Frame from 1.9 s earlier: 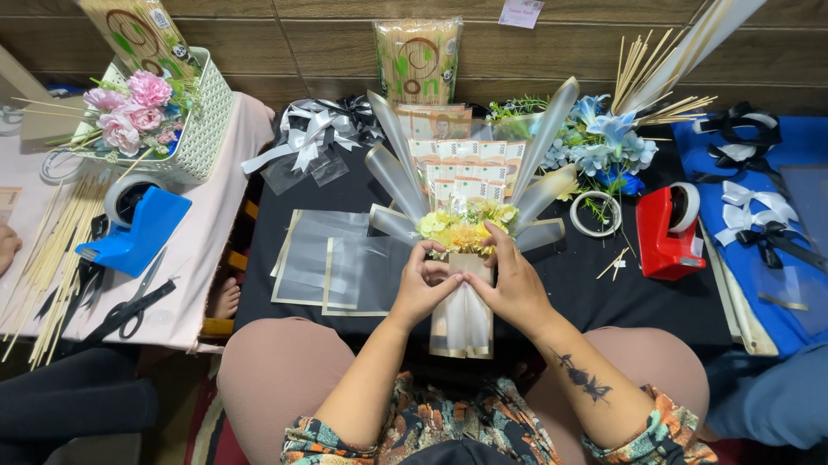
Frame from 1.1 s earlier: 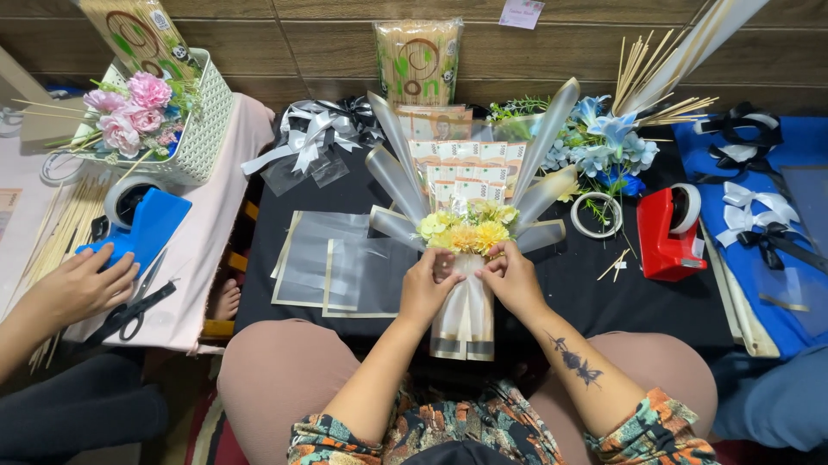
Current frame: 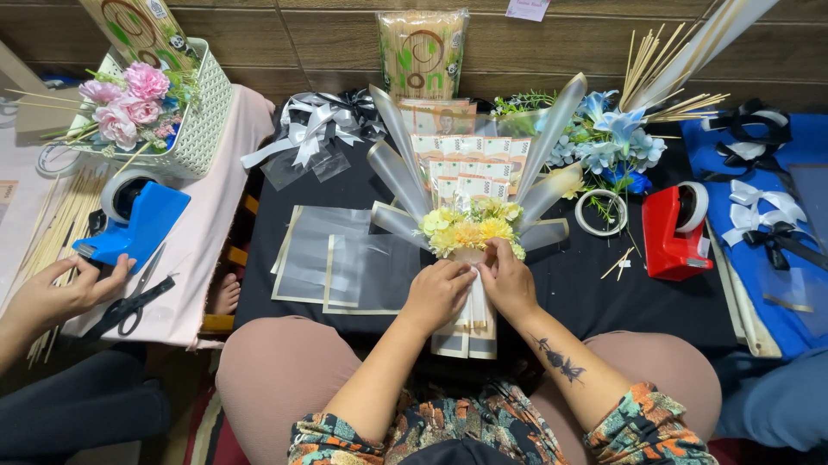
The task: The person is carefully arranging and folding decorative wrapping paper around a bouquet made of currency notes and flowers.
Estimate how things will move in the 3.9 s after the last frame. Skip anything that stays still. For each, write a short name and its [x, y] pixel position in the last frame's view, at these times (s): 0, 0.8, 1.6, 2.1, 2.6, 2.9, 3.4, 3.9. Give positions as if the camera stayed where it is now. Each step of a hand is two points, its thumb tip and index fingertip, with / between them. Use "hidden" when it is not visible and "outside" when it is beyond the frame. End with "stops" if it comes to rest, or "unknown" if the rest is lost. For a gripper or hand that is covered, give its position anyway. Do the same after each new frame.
right hand: [483, 270]/[489, 244] [486, 274]/[477, 271] [496, 275]/[477, 269] [688, 238]/[681, 226] [699, 255]/[701, 255] [695, 252]/[698, 253] stops

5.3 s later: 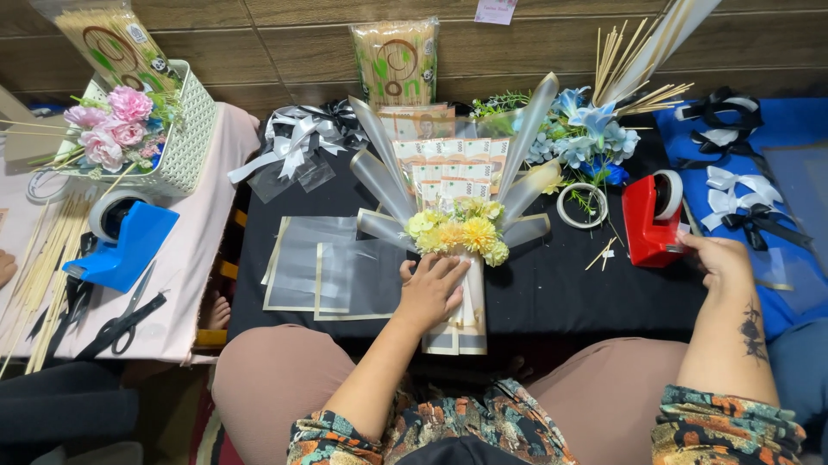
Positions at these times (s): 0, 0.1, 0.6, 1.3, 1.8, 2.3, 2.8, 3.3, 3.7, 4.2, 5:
right hand: [681, 231]/[691, 244] [679, 234]/[685, 251] [675, 257]/[681, 262] [676, 268]/[700, 275] [550, 248]/[543, 239] [481, 255]/[470, 232] [480, 257]/[469, 233] [479, 258]/[469, 235] [478, 261]/[469, 235] [484, 261]/[473, 234] [490, 258]/[483, 243]

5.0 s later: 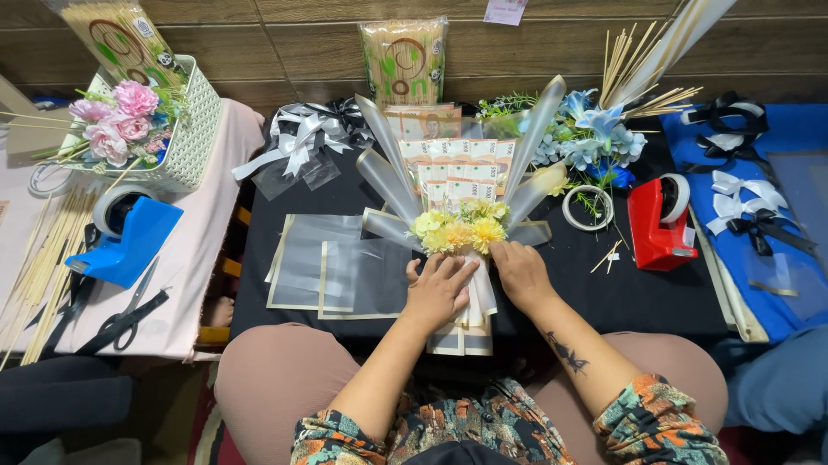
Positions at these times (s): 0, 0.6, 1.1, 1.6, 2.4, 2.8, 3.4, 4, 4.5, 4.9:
left hand: [465, 291]/[476, 266] [466, 290]/[477, 264] [465, 289]/[463, 258] [465, 288]/[460, 259] [466, 289]/[461, 258] [466, 289]/[461, 258] [466, 289]/[462, 259] [465, 291]/[452, 256] [468, 294]/[443, 250] [469, 295]/[445, 251]
right hand: [495, 258]/[489, 243] [493, 295]/[487, 262] [540, 279]/[533, 269] [694, 241]/[691, 240] [686, 239]/[694, 244] [684, 256]/[685, 265] [674, 276]/[682, 283] [527, 249]/[521, 217] [462, 262]/[457, 243] [464, 263]/[460, 244]

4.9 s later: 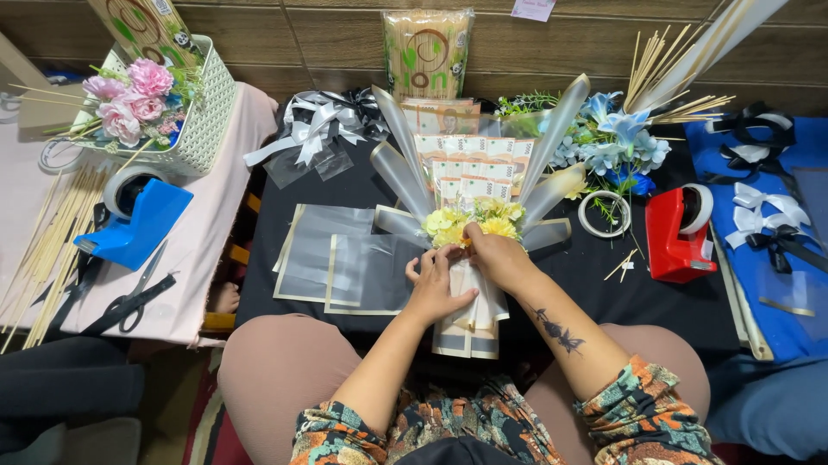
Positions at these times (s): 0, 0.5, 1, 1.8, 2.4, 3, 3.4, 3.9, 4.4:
pleated translucent gold-edged wrapping sheet: [477, 292] [478, 291] [479, 292] [479, 293] [476, 297] [482, 299] [488, 309] stops
left hand: [476, 292]/[455, 248] [473, 292]/[456, 249] [475, 290]/[464, 259] [474, 289]/[464, 253] [474, 291]/[464, 253] [473, 289]/[456, 249] [444, 266]/[441, 246] [371, 254]/[366, 229] [354, 260]/[326, 235]
right hand: [473, 261]/[471, 241] [471, 255]/[473, 237] [472, 261]/[483, 235] [472, 262]/[486, 233] [482, 268]/[474, 265] [506, 265]/[489, 270] [523, 257]/[506, 262] [515, 267]/[502, 264] [516, 259]/[509, 255]

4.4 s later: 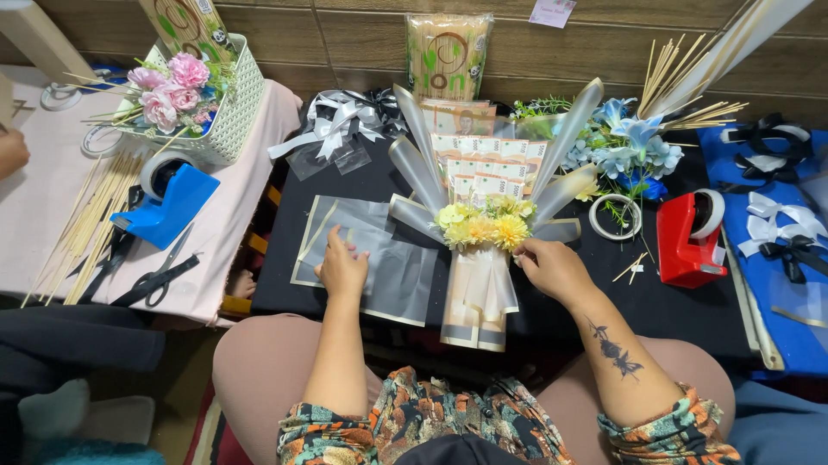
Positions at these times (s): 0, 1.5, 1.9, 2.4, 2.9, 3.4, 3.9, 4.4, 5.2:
translucent gold-edged wrapping sheet: [386, 275] [472, 262] [467, 263] [464, 271] [460, 300] [459, 308] [468, 300] stops
left hand: [365, 256]/[339, 230] [469, 261]/[441, 230] [465, 254]/[453, 236] [463, 259]/[449, 235] [472, 291]/[474, 262] [474, 291]/[472, 255] [482, 296]/[475, 280] [477, 286]/[470, 272] [471, 288]/[465, 280]
right hand: [525, 260]/[518, 257] [466, 267]/[497, 235] [472, 262]/[476, 242] [472, 269]/[488, 236] [482, 296]/[467, 234] [484, 289]/[488, 278] [482, 282]/[486, 278] [477, 268]/[482, 260] [465, 276]/[471, 267]

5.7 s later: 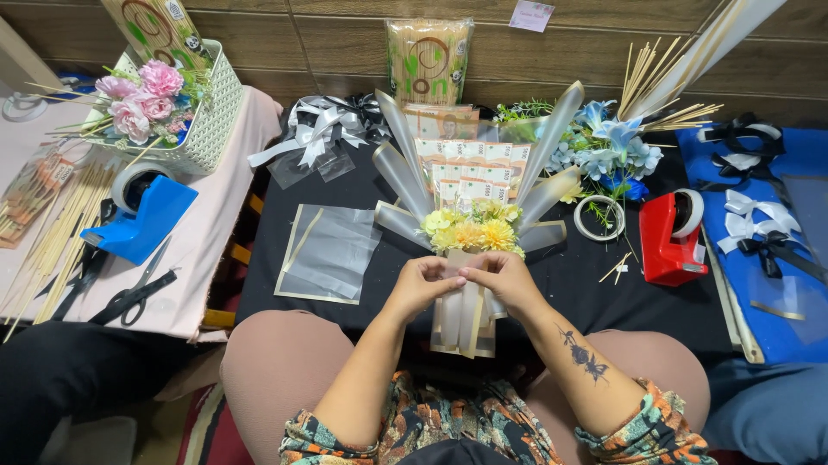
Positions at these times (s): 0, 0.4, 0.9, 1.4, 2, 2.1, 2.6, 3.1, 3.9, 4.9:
translucent gold-edged wrapping sheet: [459, 302] [458, 296] [459, 297] [460, 300] [431, 272] [421, 266] [427, 273] [430, 277] [430, 279] [419, 269]
left hand: [463, 284]/[456, 275] [459, 276]/[449, 265] [459, 285]/[452, 265] [462, 287]/[449, 258] [425, 260]/[412, 232] [416, 256]/[401, 229] [421, 261]/[410, 237] [425, 264]/[416, 241] [425, 266]/[420, 246] [415, 258]/[408, 235]
right hand: [463, 275]/[468, 271] [461, 274]/[467, 274] [463, 279]/[468, 276] [463, 283]/[468, 277] [691, 235]/[691, 224] [732, 250]/[737, 248] [702, 257]/[701, 256] [692, 257]/[699, 261] [691, 275]/[695, 286] [676, 270]/[696, 283]

